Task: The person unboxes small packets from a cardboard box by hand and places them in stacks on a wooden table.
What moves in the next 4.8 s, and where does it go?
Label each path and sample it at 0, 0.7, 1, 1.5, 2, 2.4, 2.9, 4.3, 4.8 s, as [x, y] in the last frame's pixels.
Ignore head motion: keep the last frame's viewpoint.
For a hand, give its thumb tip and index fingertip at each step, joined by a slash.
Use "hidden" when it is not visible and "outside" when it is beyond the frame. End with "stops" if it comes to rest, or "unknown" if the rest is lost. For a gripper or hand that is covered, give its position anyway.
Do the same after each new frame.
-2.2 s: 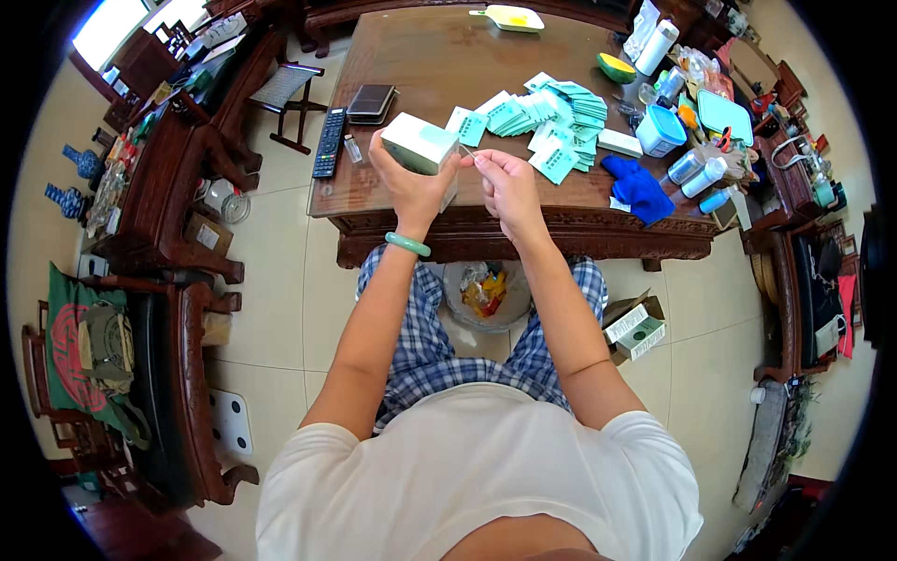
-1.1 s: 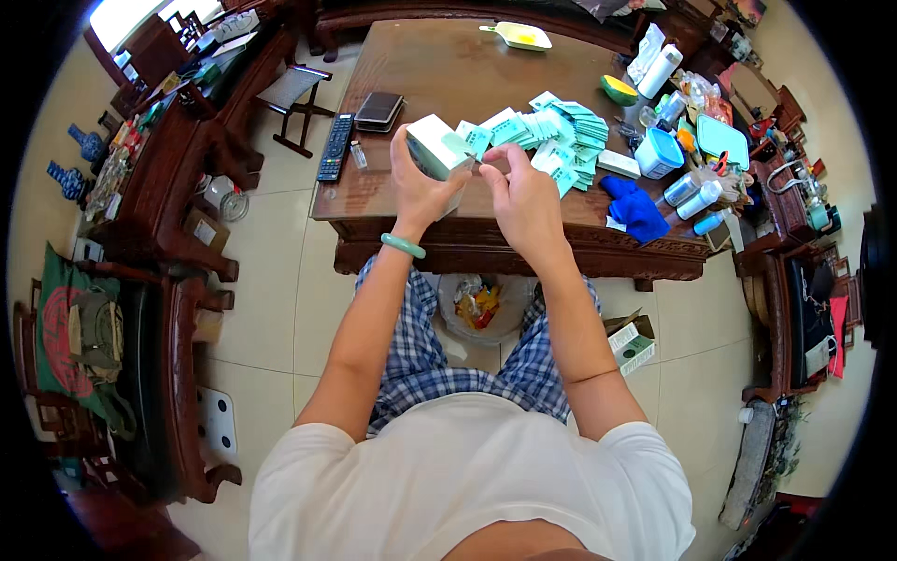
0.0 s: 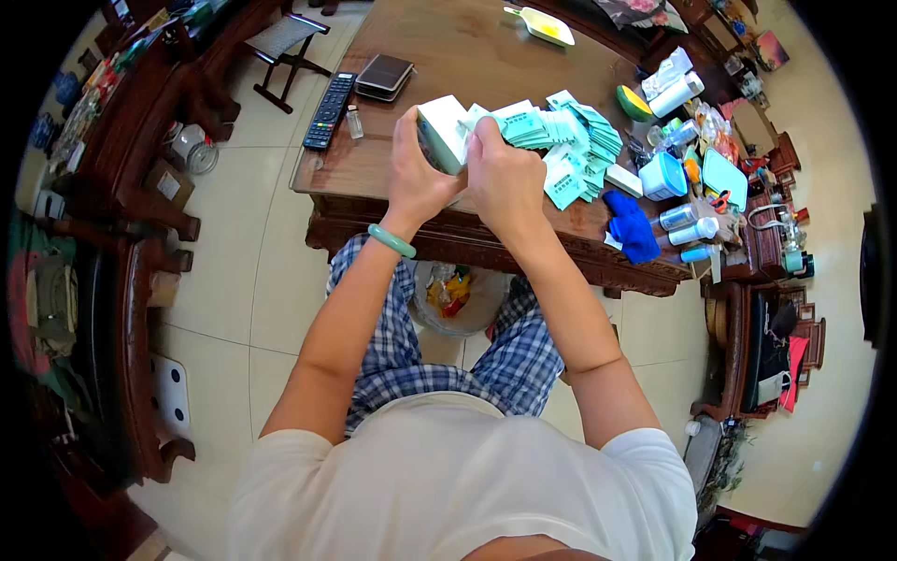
green and white cardboard box: [444, 135] [455, 148] [469, 135] [463, 138] [470, 152] [463, 156] [459, 152] [435, 146] [477, 160]
thin metal pick tool: hidden hidden hidden [509, 170] [581, 205] hidden hidden [633, 234] [633, 234]
left hand: [479, 162]/[420, 103] [451, 178]/[472, 97] [488, 150]/[438, 84] [465, 151]/[438, 94] [470, 168]/[442, 115] [467, 176]/[448, 117] [457, 170]/[429, 117] [482, 177]/[426, 108] [488, 191]/[470, 114]
right hand: [469, 134]/[480, 136] [495, 101]/[498, 100] [504, 106]/[506, 117] [510, 165]/[509, 166] [495, 187]/[502, 161] [487, 163]/[491, 138] [491, 133]/[493, 122] [463, 176]/[459, 169] [515, 177]/[512, 158]

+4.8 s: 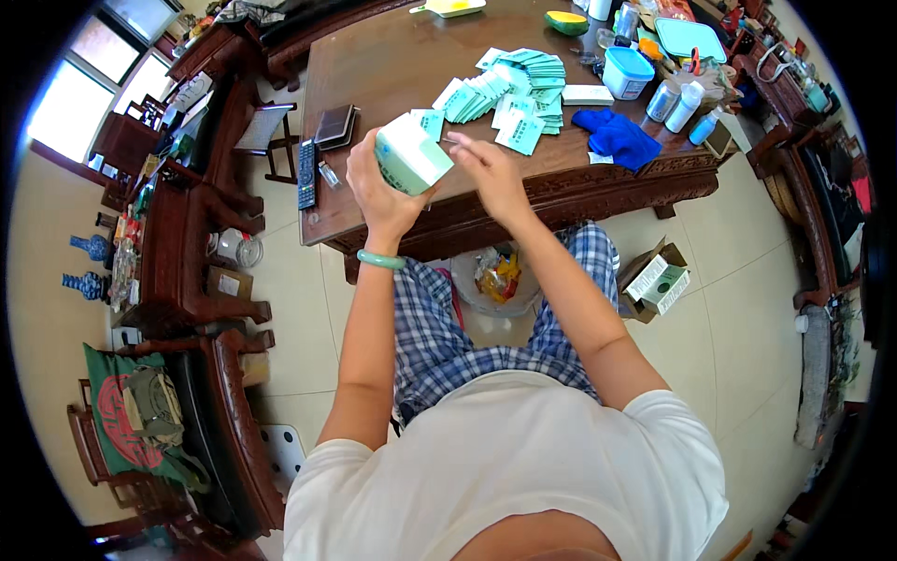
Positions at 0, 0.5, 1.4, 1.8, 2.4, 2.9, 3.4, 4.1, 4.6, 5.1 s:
green and white cardboard box: [412, 156] [422, 180] [430, 173] [402, 156] [420, 110] [418, 102] [421, 104] [425, 125] [362, 96] [378, 139]
stack of mint-green packets: hidden hidden [433, 181] hidden hidden hidden hidden hidden [485, 125] [477, 129]
left hand: [442, 175]/[379, 126] [450, 190]/[450, 146] [423, 187]/[408, 140] [414, 166]/[437, 117] [429, 143]/[477, 110] [405, 123]/[460, 87] [415, 122]/[465, 89] [426, 138]/[473, 118] [349, 119]/[385, 63] [406, 173]/[342, 116]
right hand: [456, 151]/[451, 136] [457, 186]/[456, 164] [463, 199]/[449, 191] [443, 168]/[452, 140] [455, 133]/[452, 133] [451, 107]/[444, 115] [458, 115]/[453, 125] [441, 124]/[429, 120] [473, 123]/[479, 121] [470, 123]/[514, 103]

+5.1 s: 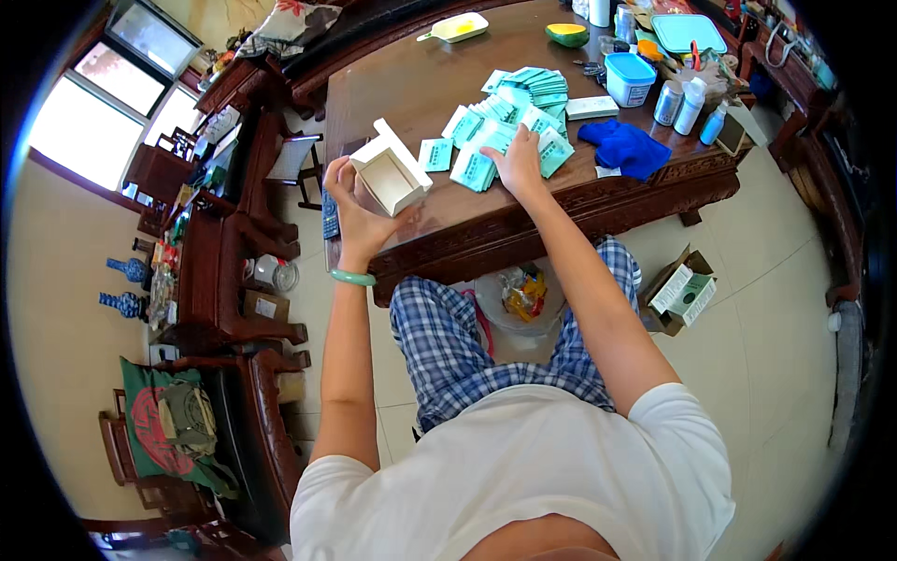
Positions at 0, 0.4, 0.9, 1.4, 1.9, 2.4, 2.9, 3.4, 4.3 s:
green and white cardboard box: [388, 173] [398, 190] [417, 219] [469, 233] [488, 266] [487, 238] [509, 243] [576, 229] [627, 255]
clear plastic wrap: hidden hidden hidden [421, 230] [448, 259] [461, 231] [479, 264] [485, 240] [518, 283]
left hand: [417, 203]/[352, 153] [428, 210]/[371, 172] [426, 231]/[463, 205] [451, 258]/[391, 186] [477, 270]/[451, 216] [482, 259]/[471, 228] [477, 256]/[477, 253] [409, 189]/[421, 209] [527, 304]/[521, 295]
right hand: [480, 148]/[522, 124] [501, 151]/[522, 126] [472, 218]/[455, 205] [522, 218]/[497, 204] [550, 237]/[508, 231] [540, 235]/[511, 227] [551, 227]/[525, 227] [625, 215]/[608, 210] [672, 247]/[647, 232]

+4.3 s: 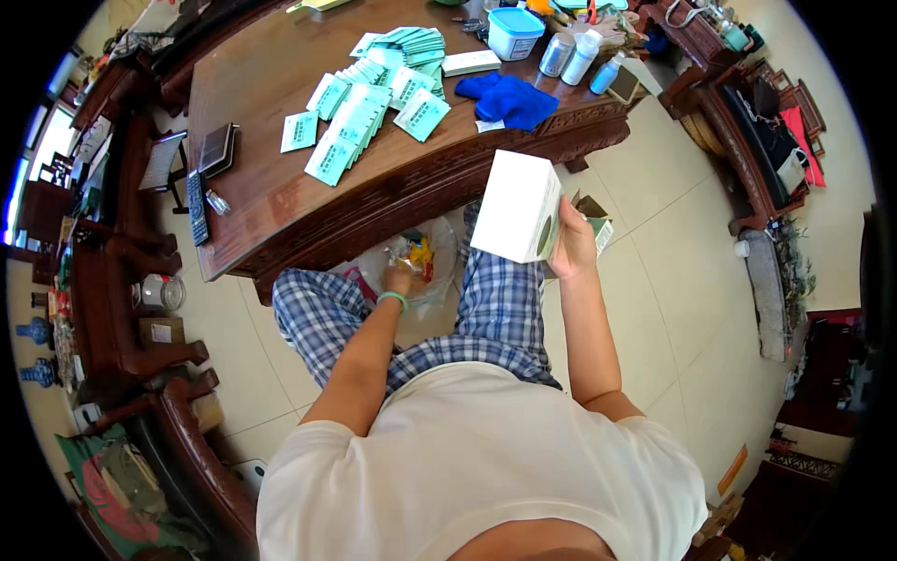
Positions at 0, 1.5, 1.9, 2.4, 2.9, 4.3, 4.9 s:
green and white cardboard box: [519, 208] [359, 252] [343, 242] [359, 236] [319, 236] [343, 219] [330, 184]
left hand: [415, 272]/[407, 263] [398, 268]/[376, 207] [392, 258]/[396, 209] [379, 248]/[338, 193] [366, 242]/[365, 196] [385, 224]/[315, 220] [371, 216]/[370, 225]
right hand: [567, 194]/[538, 181] [392, 247]/[379, 211] [401, 244]/[400, 202] [395, 229]/[380, 211] [384, 246]/[368, 225] [375, 240]/[365, 215] [365, 228]/[365, 204]

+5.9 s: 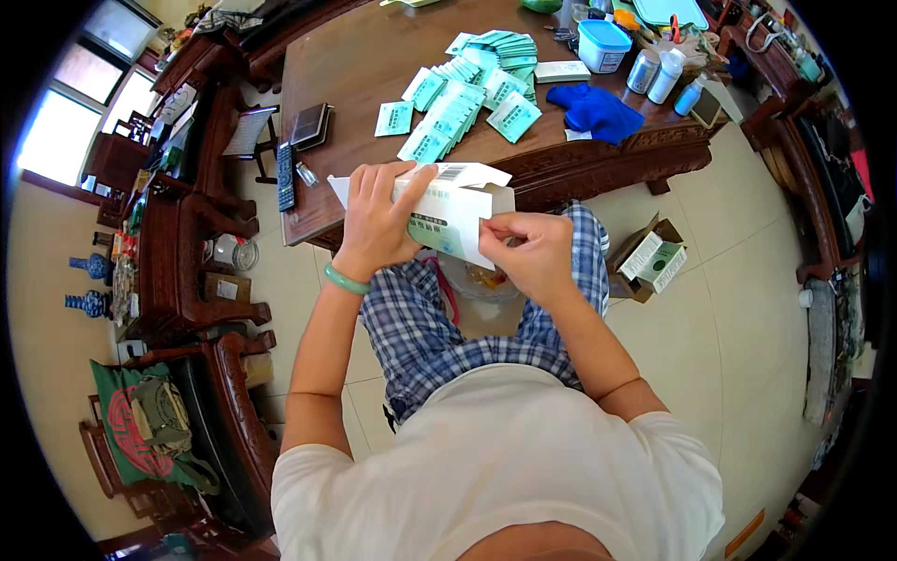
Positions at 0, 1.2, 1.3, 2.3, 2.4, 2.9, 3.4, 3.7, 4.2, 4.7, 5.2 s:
green and white cardboard box: [432, 210] [428, 210] [428, 210] [448, 245] [447, 244] [467, 238] [425, 210] [447, 216] [430, 291] [436, 336] [457, 343]
left hand: [423, 213]/[437, 165] [390, 239]/[385, 198] [389, 239]/[383, 198] [448, 264]/[430, 215] [450, 259]/[420, 216] [458, 257]/[426, 203] [455, 254]/[441, 251] [466, 277]/[447, 256] [464, 246]/[454, 198] [457, 298]/[451, 291] [482, 336]/[477, 327]
right hand: [482, 232]/[483, 217] [492, 224]/[497, 221] [493, 224]/[498, 221] [489, 263]/[488, 248] [486, 262]/[491, 249] [498, 264]/[489, 257] [468, 251]/[472, 219] [482, 240]/[478, 218] [489, 250]/[467, 226] [482, 272]/[466, 275] [479, 317]/[481, 318]

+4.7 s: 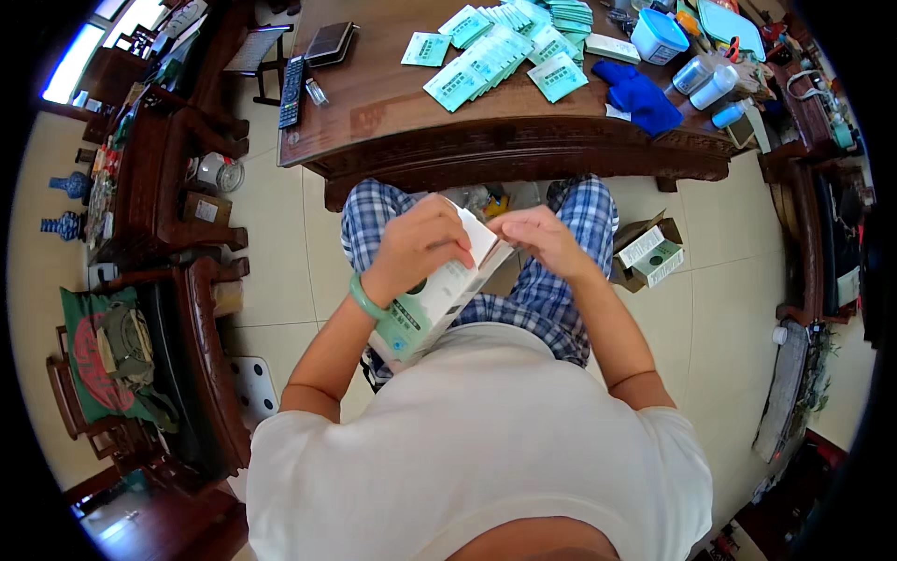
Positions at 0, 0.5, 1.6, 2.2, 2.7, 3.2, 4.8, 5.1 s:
green and white cardboard box: [437, 288] [460, 299] [469, 200] [485, 211] [489, 234] [480, 278] [506, 293] [511, 294]
left hand: [468, 250]/[464, 241] [489, 296]/[487, 285] [430, 207]/[416, 176] [421, 188]/[442, 175] [454, 213]/[469, 195] [456, 253]/[463, 247] [521, 315]/[520, 266] [530, 313]/[526, 267]
right hand: [497, 228]/[478, 227] [487, 275]/[487, 276] [479, 247]/[483, 229] [501, 233]/[502, 223] [504, 261]/[511, 245] [489, 289]/[499, 275] [531, 290]/[518, 271] [536, 294]/[539, 287]

